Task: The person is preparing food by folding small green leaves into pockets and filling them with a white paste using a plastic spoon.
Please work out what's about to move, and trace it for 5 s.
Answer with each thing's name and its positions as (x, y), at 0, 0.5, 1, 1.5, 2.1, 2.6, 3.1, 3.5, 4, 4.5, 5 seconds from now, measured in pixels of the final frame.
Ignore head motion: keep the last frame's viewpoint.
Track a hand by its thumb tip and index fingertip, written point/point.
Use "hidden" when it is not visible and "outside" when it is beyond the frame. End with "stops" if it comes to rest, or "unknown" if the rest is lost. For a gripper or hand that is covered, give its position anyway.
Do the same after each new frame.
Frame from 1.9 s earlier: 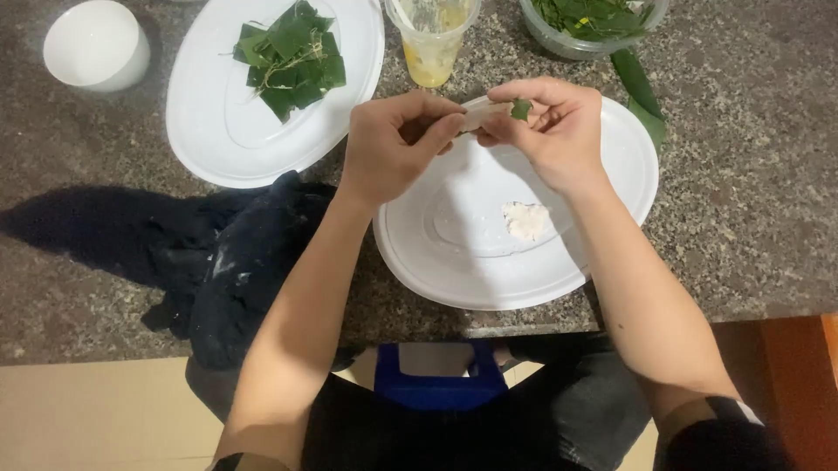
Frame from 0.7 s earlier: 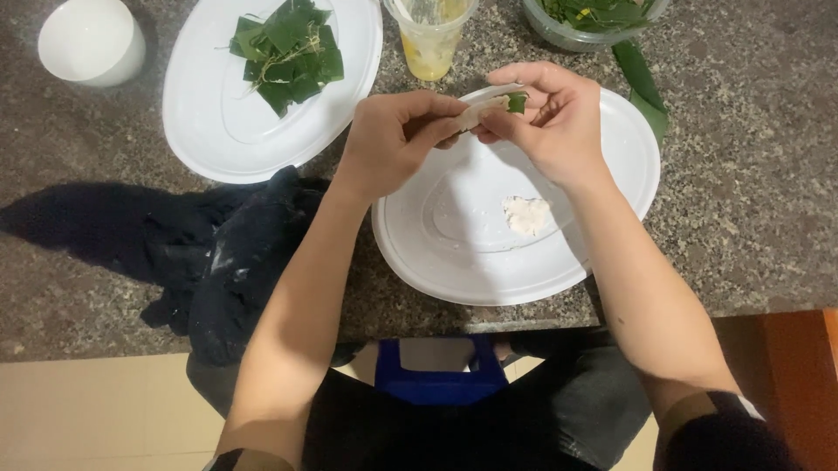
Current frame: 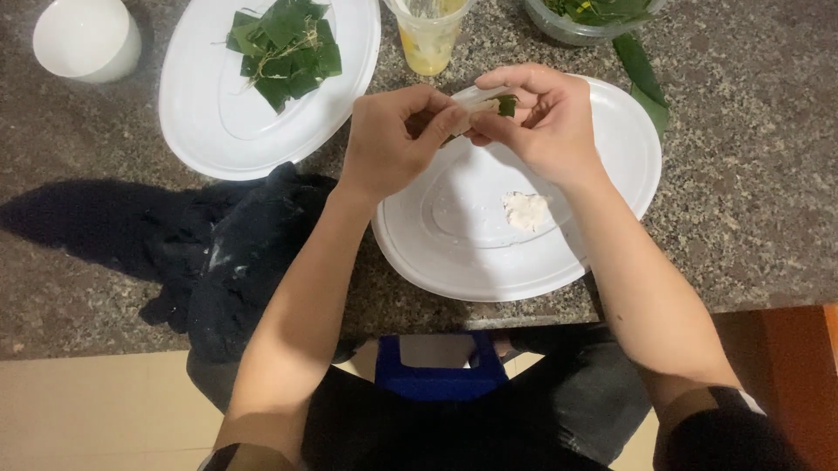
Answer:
left hand: (459, 110)/(451, 128) (458, 114)/(463, 124) (456, 106)/(457, 127) (459, 114)/(454, 125) (466, 118)/(452, 130) (472, 125)/(465, 121) (471, 139)/(466, 128) (468, 120)/(466, 124) (464, 121)/(473, 101) (468, 120)/(474, 108) (450, 103)/(468, 92)
right hand: (472, 116)/(478, 84) (477, 113)/(483, 84) (476, 114)/(482, 83) (469, 120)/(477, 89) (476, 112)/(475, 73) (481, 103)/(481, 73) (480, 105)/(477, 85) (478, 108)/(474, 82) (493, 95)/(493, 70) stops

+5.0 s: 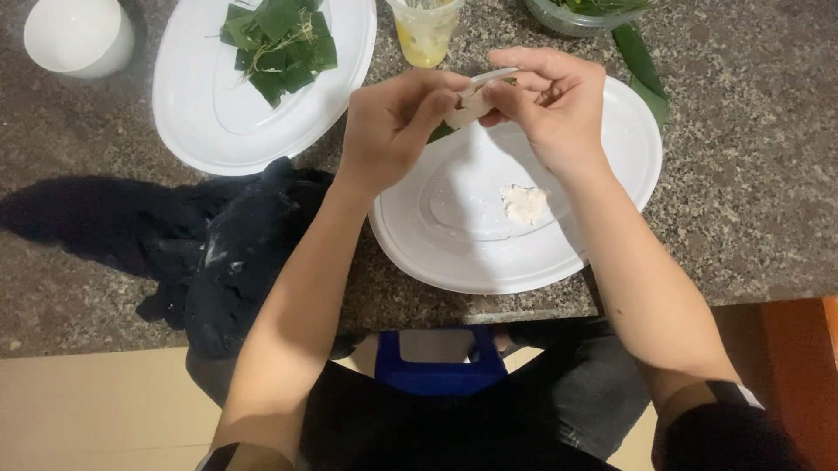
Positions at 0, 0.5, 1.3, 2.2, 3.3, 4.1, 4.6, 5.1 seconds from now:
green leaf strip with white dough: (470, 109) (475, 103) (474, 101) (479, 106) (475, 107) (471, 111) (470, 94) (479, 89)
left hand: (447, 94)/(465, 83) (470, 124)/(467, 100) (452, 102)/(453, 92) (452, 96)/(453, 93) (450, 109)/(453, 105) (460, 111)/(429, 98) (438, 76)/(438, 70) (472, 118)/(475, 83)
right hand: (489, 84)/(492, 61) (494, 78)/(495, 58) (509, 64)/(489, 60) (464, 109)/(470, 75) (461, 113)/(468, 71) (466, 107)/(472, 68) (486, 82)/(490, 58) (490, 80)/(496, 74)

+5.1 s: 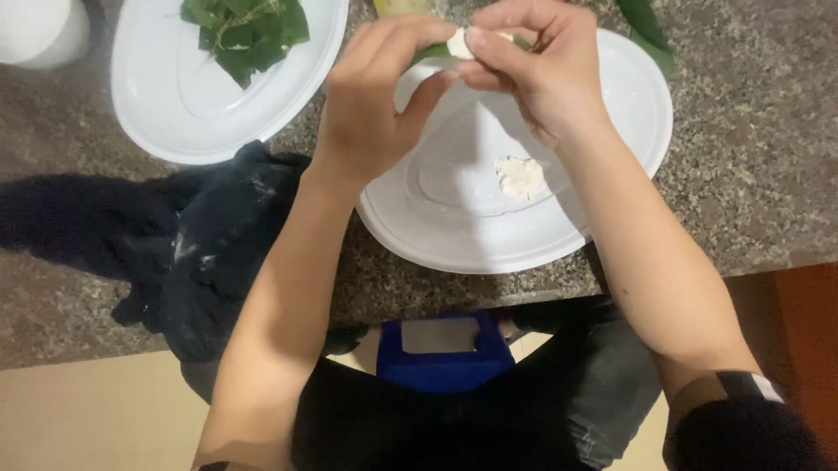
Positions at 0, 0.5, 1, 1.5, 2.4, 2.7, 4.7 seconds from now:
green leaf strip with white dough: (458, 44) (468, 27) (451, 42) (442, 47) (460, 85) (461, 75) (467, 59)
left hand: (450, 75)/(452, 36) (478, 110)/(464, 116) (441, 51)/(439, 72) (426, 49)/(428, 67) (457, 83)/(442, 85) (444, 69)/(435, 77) outside
right hand: (471, 36)/(478, 29) (485, 20)/(489, 2) (459, 37)/(457, 28) (453, 50)/(455, 39) (445, 55)/(450, 76) (462, 42)/(473, 55) (470, 38)/(473, 24)

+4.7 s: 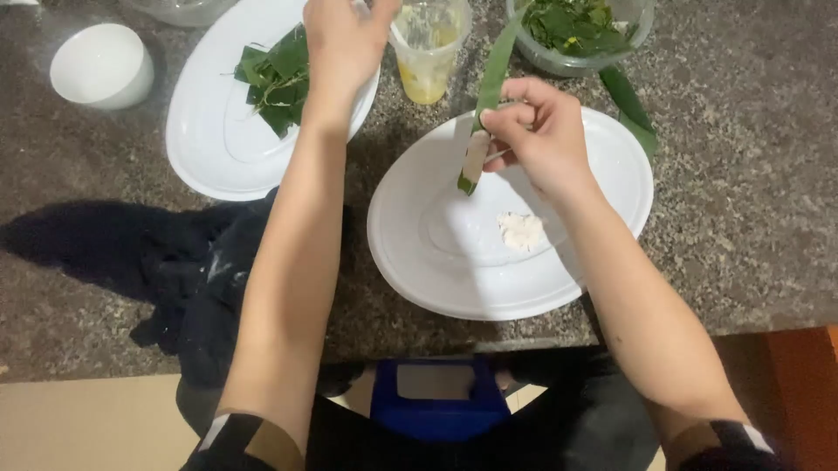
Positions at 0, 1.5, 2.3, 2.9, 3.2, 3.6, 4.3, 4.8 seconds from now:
green leaf strip with white dough: (481, 128) (498, 115) (493, 118) (495, 117) (499, 114) (511, 104) (518, 102) (522, 100)
white plastic spoon: (401, 42) (391, 22) (408, 39) (421, 6) (467, 28) (461, 82) stops
left hand: outside outside outside outside outside (423, 27)/(429, 16) (423, 21)/(424, 15) (415, 27)/(419, 20)
right hand: (484, 112)/(487, 102) (506, 94)/(511, 90) (503, 97)/(510, 96) (506, 95)/(511, 97) (512, 94)/(514, 88) (521, 86)/(533, 90) (528, 81)/(535, 80) (530, 81)/(529, 69)

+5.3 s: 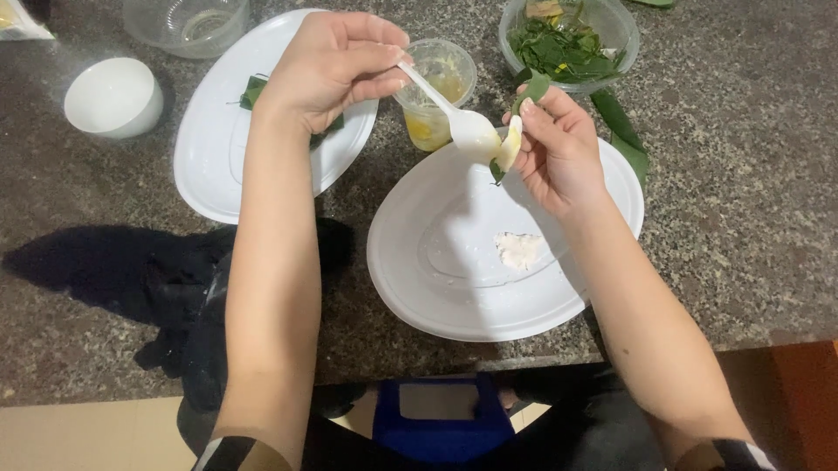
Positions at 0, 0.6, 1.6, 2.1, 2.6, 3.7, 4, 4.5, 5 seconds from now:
green leaf strip with white dough: (515, 128) (510, 127) (505, 132) stops
white plastic spoon: (446, 107) (458, 107) (478, 61) (473, 138) (474, 147) (407, 53) (398, 82) (401, 55) hidden
left hand: (401, 54)/(405, 46) (413, 53)/(415, 50) (407, 24)/(404, 2) (388, 130)/(437, 131) (437, 153)/(372, 157) (336, 51)/(368, 54) (351, 58)/(389, 66) (357, 44)/(389, 49) (442, 140)/(446, 167)
right hand: (522, 108)/(518, 95) (519, 110)/(514, 100) (515, 111)/(511, 104) (512, 115)/(505, 105) (519, 111)/(509, 99) (510, 115)/(501, 111) (510, 113)/(503, 110) (511, 111)/(506, 111) (515, 108)/(507, 105)

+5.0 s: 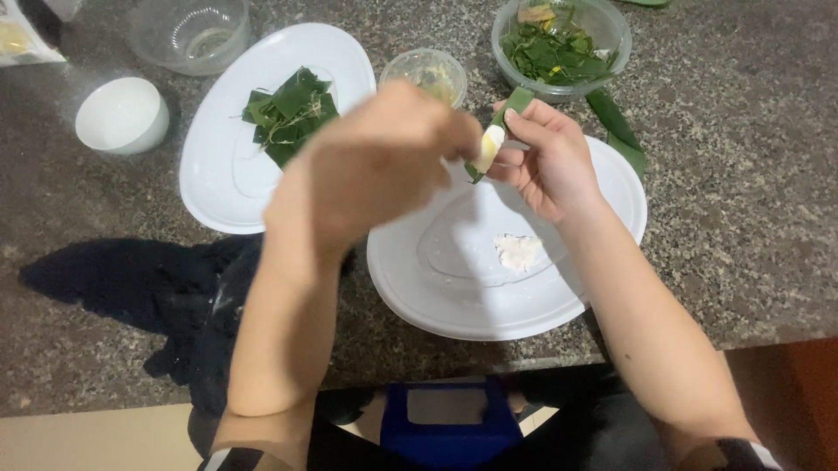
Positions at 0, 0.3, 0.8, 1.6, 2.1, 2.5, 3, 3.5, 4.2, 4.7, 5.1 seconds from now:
green leaf strip with white dough: (494, 136) (498, 134) (472, 160) (474, 155) (474, 159) (469, 164) (454, 167) (454, 157) (470, 201) (473, 196) (476, 214)
left hand: (434, 149)/(439, 174) (471, 157)/(462, 171) (464, 197)/(460, 201) (467, 195)/(477, 192) (467, 186)/(473, 189) (465, 193)/(461, 200) (465, 222)/(457, 197) (440, 186)/(426, 182) (479, 223)/(474, 235) (477, 225)/(468, 217) (482, 239)/(475, 231)
right hand: (508, 114)/(500, 111) (512, 116)/(502, 113) (483, 135)/(473, 135) (480, 133)/(500, 151) (479, 133)/(474, 135) (475, 140)/(487, 148) (471, 155)/(471, 134) (479, 133)/(470, 156) (465, 191)/(450, 168) (478, 147)/(448, 188) (490, 136)/(449, 187)

